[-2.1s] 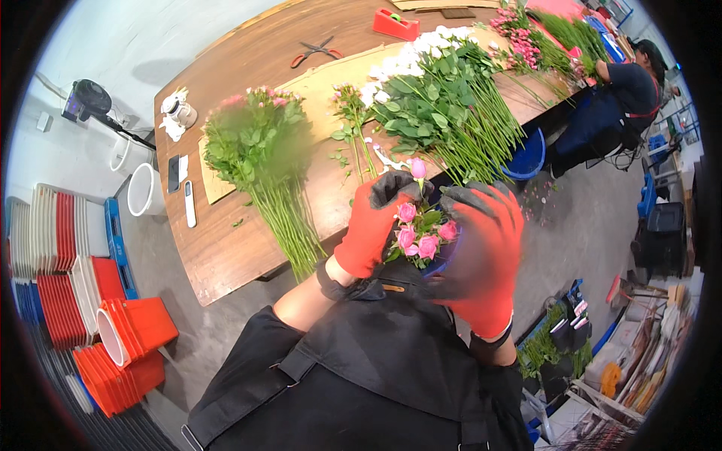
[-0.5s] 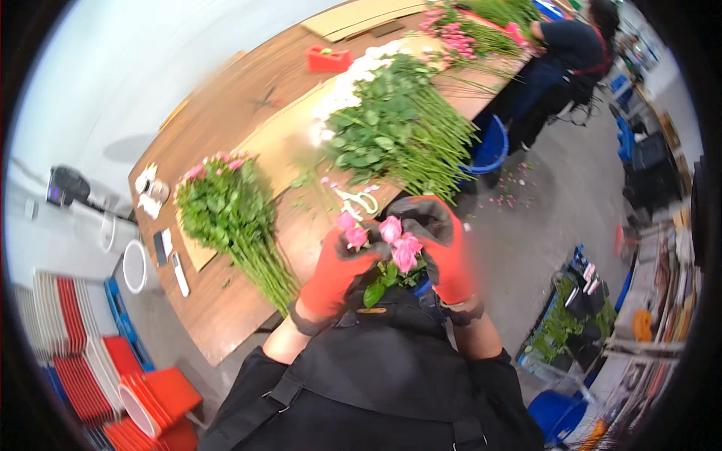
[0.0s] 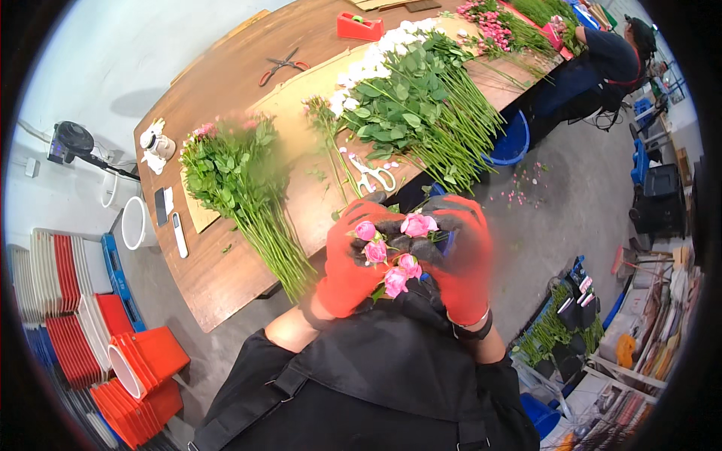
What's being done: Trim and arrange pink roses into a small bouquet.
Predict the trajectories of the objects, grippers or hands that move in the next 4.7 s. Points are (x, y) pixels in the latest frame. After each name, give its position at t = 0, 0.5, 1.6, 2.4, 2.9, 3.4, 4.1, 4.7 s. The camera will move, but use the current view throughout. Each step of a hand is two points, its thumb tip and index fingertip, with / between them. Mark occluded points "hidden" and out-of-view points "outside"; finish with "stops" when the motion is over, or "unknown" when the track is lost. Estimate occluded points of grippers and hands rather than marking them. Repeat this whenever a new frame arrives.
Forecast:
pink spray rose stem: (393, 255) (398, 247) (406, 269) (411, 304) (393, 283) (376, 236) (379, 244) (385, 244)
left hand: (405, 251)/(403, 218) (404, 241)/(400, 212) (401, 270)/(417, 246) (408, 299)/(422, 278) (390, 286)/(407, 259) (378, 235)/(382, 220) (383, 242)/(381, 208) (393, 235)/(383, 211)
right hand: (411, 242)/(430, 217) (431, 233)/(438, 215) (445, 245)/(440, 217) (443, 283)/(433, 258) (419, 276)/(405, 238) (424, 227)/(422, 208) (394, 235)/(399, 197) (406, 230)/(416, 204)

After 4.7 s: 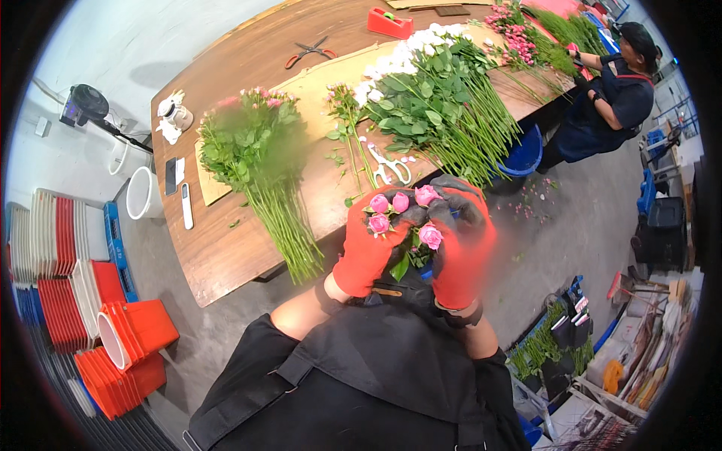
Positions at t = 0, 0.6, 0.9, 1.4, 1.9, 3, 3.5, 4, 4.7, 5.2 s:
pink spray rose stem: (408, 223) (413, 233) (413, 229) (417, 228) (423, 240) (406, 222) (401, 218) (385, 211) (333, 182) (357, 158)
left hand: (417, 216)/(408, 193) (429, 226)/(415, 199) (425, 225)/(415, 203) (426, 225)/(417, 199) (429, 237)/(431, 211) (413, 229)/(411, 202) (393, 210)/(400, 182) (353, 176)/(364, 159) (318, 179)/(303, 146) (295, 158)/(280, 136)
right hand: (430, 212)/(442, 188) (430, 219)/(449, 198) (439, 220)/(443, 201) (448, 212)/(447, 196) (459, 228)/(461, 200) (438, 223)/(452, 195) (458, 196)/(452, 186) (426, 250)/(430, 212) (434, 256)/(432, 244) (443, 255)/(446, 243)

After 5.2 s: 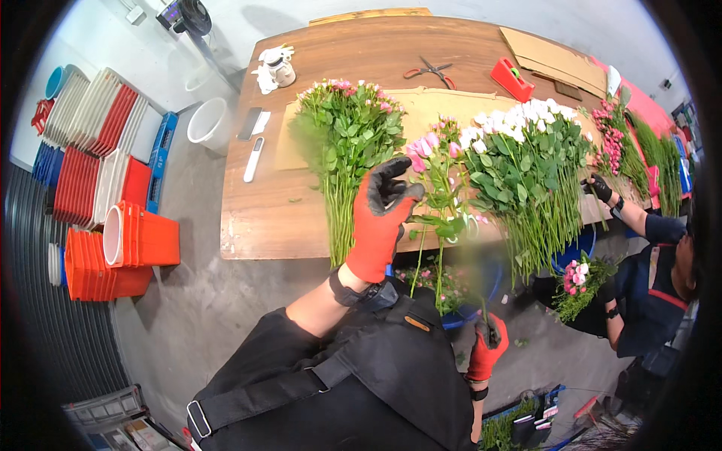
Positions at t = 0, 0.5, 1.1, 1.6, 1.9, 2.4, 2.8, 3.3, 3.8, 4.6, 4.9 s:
pink spray rose stem: (447, 203) (455, 204) (471, 226) (501, 277) (497, 287) (496, 270) (494, 279) (501, 285) (495, 298) (479, 303) (485, 315)
left hand: (416, 192)/(408, 161) (425, 185)/(424, 170) (462, 230)/(462, 220) (482, 289)/(493, 270) (482, 292)/(490, 273) (484, 290)/(495, 271) (484, 289)/(485, 272) (489, 301)/(494, 281) (488, 266)/(500, 239) (487, 286)/(504, 269) (488, 300)/(494, 283)
right hand: (480, 324)/(487, 315) (485, 333)/(497, 323) (486, 325)/(505, 309) (494, 291)/(519, 275) (523, 289)/(529, 278) (496, 300)/(522, 285) (527, 297)/(527, 287) (511, 289)/(519, 259) (488, 307)/(494, 275) (502, 296)/(508, 272) (504, 294)/(524, 270)

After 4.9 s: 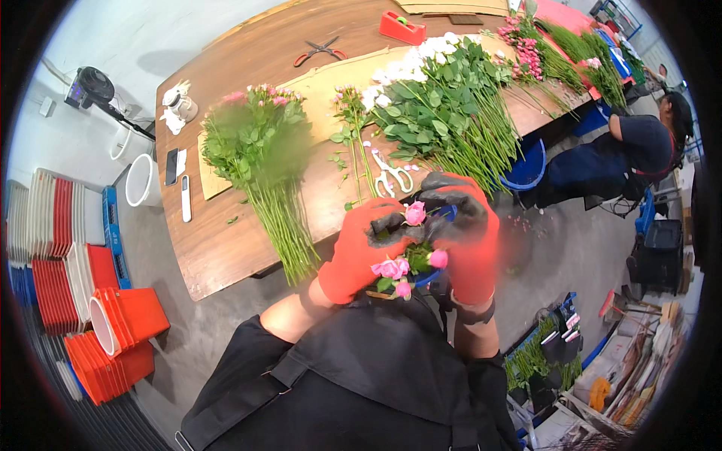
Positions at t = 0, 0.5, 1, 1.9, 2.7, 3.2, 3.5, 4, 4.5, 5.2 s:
pink spray rose stem: (413, 255) (417, 251) (422, 257) (419, 264) (408, 263) (404, 281) (346, 212) (335, 128) (333, 132) hidden
pink spray rose stem: hidden hidden hidden hidden hidden hidden hidden hidden (256, 158) (330, 84)
left hand: (412, 239)/(412, 220) (406, 235)/(407, 213) (410, 239)/(416, 219) (415, 245)/(423, 220) (403, 251)/(410, 229) (397, 269)/(414, 247) (318, 180)/(337, 157) (272, 157)/(267, 143) (278, 203)/(268, 202) (337, 204)/(334, 183)
right hand: (420, 227)/(433, 194) (435, 221)/(437, 206) (438, 228)/(435, 206) (444, 243)/(442, 210) (443, 236)/(445, 200) (442, 232)/(432, 221) (390, 260)/(375, 219) (373, 211)/(370, 198) (348, 211)/(354, 197) (344, 168)/(350, 143)

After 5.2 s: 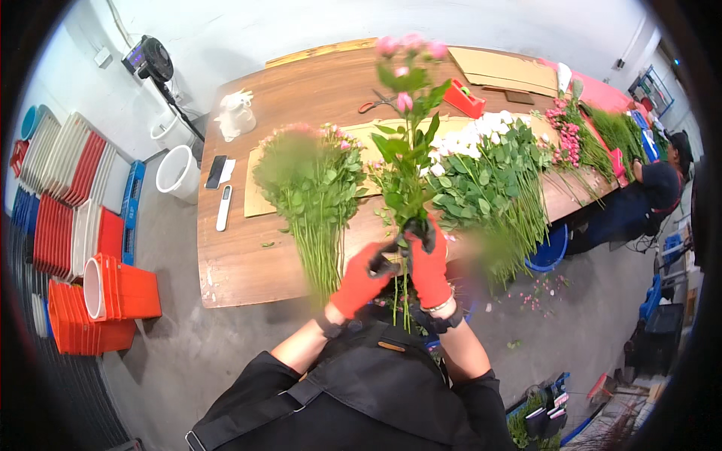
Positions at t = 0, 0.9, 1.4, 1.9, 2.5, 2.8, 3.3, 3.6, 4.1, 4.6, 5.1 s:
pink spray rose stem: (410, 152) (460, 244) (423, 203) (483, 260) (492, 276) (490, 274) (464, 253) (483, 269) (473, 287) (469, 277) (455, 264)
left hand: (392, 263)/(393, 244) (453, 267)/(458, 252) (426, 215)/(426, 204) (471, 286)/(468, 270) (472, 296)/(472, 278) (469, 298)/(468, 283) (455, 275)/(450, 250) (460, 293)/(456, 266) (472, 312)/(472, 276) (461, 297)/(453, 272) (456, 269)/(458, 261)
right hand: (406, 233)/(415, 211) (446, 288)/(448, 266) (444, 337)/(457, 313) (452, 308)/(453, 288) (489, 309)/(503, 283) (477, 310)/(490, 284) (481, 325)/(498, 307) (496, 297)/(526, 277) (487, 301)/(506, 283) (483, 300)/(510, 279) (477, 326)/(491, 307)

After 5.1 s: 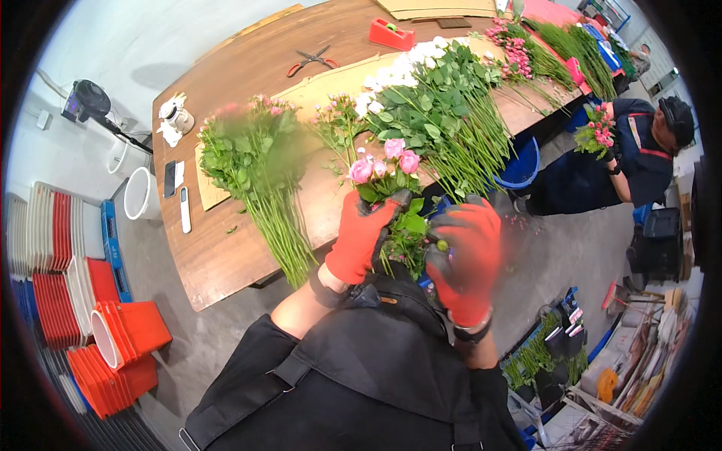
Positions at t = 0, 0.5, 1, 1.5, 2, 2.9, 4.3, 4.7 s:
pink spray rose stem: (390, 189) (417, 203) (415, 208) (426, 218) (427, 224) (432, 253) (421, 221) (418, 221)
left hand: (392, 194)/(394, 186) (418, 222)/(417, 194) (411, 210)/(409, 187) (426, 226)/(425, 196) (432, 237)/(436, 207) (426, 264)/(443, 244) (423, 236)/(429, 204) (421, 232)/(423, 204)
right hand: (428, 252)/(435, 227) (429, 215)/(446, 174) (445, 207)/(442, 181) (461, 204)/(460, 183) (443, 233)/(464, 212) (461, 242)/(456, 222) (437, 235)/(449, 199) (442, 229)/(456, 204)

